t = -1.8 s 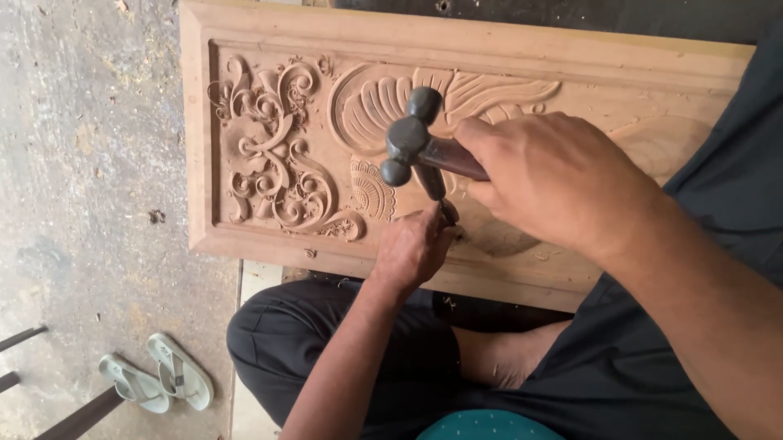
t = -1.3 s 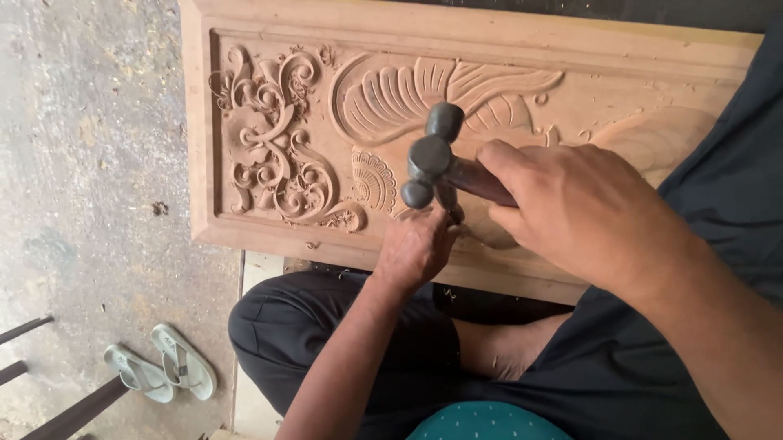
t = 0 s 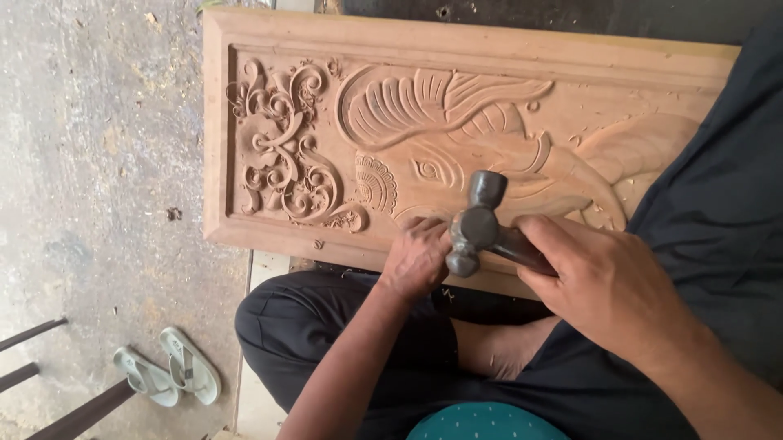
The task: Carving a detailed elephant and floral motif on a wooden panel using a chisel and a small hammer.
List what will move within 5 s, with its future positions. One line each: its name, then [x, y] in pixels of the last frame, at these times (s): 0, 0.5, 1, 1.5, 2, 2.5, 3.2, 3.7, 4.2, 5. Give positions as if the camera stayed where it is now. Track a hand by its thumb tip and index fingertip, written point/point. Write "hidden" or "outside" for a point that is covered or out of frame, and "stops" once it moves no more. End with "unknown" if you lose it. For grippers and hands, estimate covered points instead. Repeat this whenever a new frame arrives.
ball-peen hammer with wooden handle: [508, 242] [487, 218] [564, 253] [667, 301] [642, 286] [640, 281] [701, 260] [720, 358] [629, 359] [639, 364]
carving chisel with dark handle: hidden [394, 299] [527, 328] [493, 350] [485, 339] [491, 307] [525, 290] [521, 293] [523, 291] [527, 290]
left hand: [451, 255]/[458, 238] [397, 306]/[396, 290] [543, 354]/[550, 328] [509, 389]/[516, 358] [508, 377]/[509, 350] [518, 328]/[511, 302] [561, 316]/[557, 299] [557, 327]/[542, 308] [559, 315]/[548, 300] [561, 312]/[553, 294]
right hand: [516, 265]/[526, 232] [470, 243]/[485, 234] [731, 326]/[748, 325] [607, 311]/[635, 294] [606, 310]/[623, 282] [621, 315]/[627, 285] [714, 332]/[700, 315] [672, 345]/[651, 372] [583, 363]/[595, 368] [588, 356]/[598, 357]

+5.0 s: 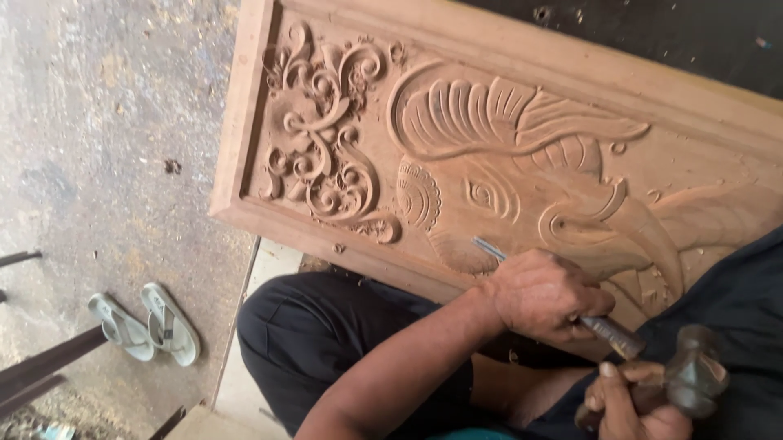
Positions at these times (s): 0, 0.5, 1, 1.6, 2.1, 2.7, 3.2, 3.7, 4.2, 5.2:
ball-peen hammer with wooden handle: [658, 394] [659, 386] [665, 383] [646, 367] [653, 363] [658, 361] [661, 356] [669, 347] [672, 344] [712, 343]
carving chisel with dark handle: [560, 299] [558, 293] [557, 290] [557, 289] [560, 286] [560, 283] [562, 279] [566, 275] [568, 273] [571, 273]
left hand: [595, 331]/[589, 310] [596, 328]/[590, 306] [593, 322]/[596, 298] [595, 323]/[594, 298] [598, 320]/[597, 294] [602, 311]/[595, 287] [604, 306]/[600, 281] [609, 303]/[600, 278] [609, 300]/[602, 273] [615, 296]/[606, 268]
right hand: [602, 373]/[615, 378] [605, 363]/[628, 366] [610, 361]/[625, 374] [592, 356]/[612, 352] [599, 353]/[611, 370] [608, 349]/[627, 353] [611, 345]/[637, 340] [616, 339]/[636, 344] [618, 336]/[646, 337] [648, 328]/[676, 334]

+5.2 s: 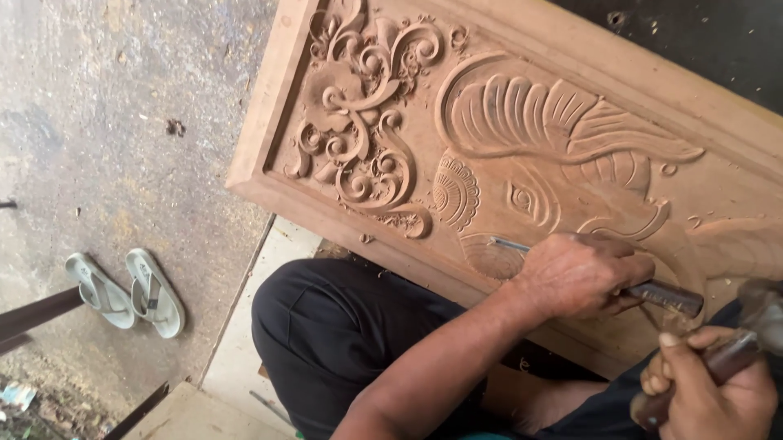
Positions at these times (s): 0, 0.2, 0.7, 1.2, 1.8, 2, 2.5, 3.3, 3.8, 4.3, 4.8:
ball-peen hammer with wooden handle: [732, 354] [721, 346] [714, 341] [717, 329] [712, 327] [706, 319] [725, 318] [747, 305] [746, 301] [741, 296] [738, 285]
carving chisel with dark handle: [597, 275] [597, 272] [597, 270] [602, 258] [593, 259] [594, 254] [592, 249] [593, 239] [593, 242] [594, 240] [597, 237]
left hand: [640, 301]/[634, 273] [642, 294]/[633, 269] [646, 295]/[635, 269] [652, 283]/[638, 261] [641, 274]/[627, 253] [641, 274]/[625, 252] [642, 268]/[620, 247] [649, 254]/[624, 240] [648, 252]/[622, 239] [650, 249]/[629, 232] [656, 247]/[625, 237]
right hand: [668, 335]/[697, 343] [657, 342]/[682, 350] [662, 339]/[685, 337] [662, 331]/[685, 329] [657, 328]/[678, 323] [651, 317]/[677, 322] [663, 312]/[682, 323] [677, 297]/[704, 296] [685, 300]/[710, 318] [679, 301]/[704, 300] [677, 297]/[704, 297]

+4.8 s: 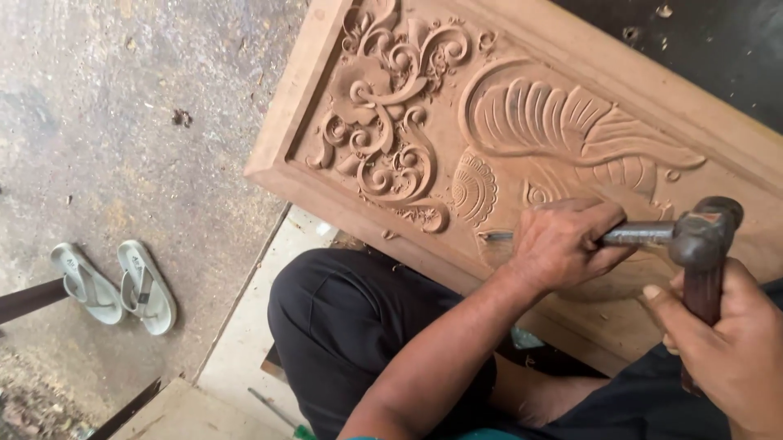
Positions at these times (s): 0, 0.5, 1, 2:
ball-peen hammer with wooden handle: [702, 279] [705, 275] [741, 276] [722, 275]
right hand: [651, 290]/[674, 290] [652, 286]/[676, 284] [674, 273]/[704, 271] [665, 283]/[705, 302]

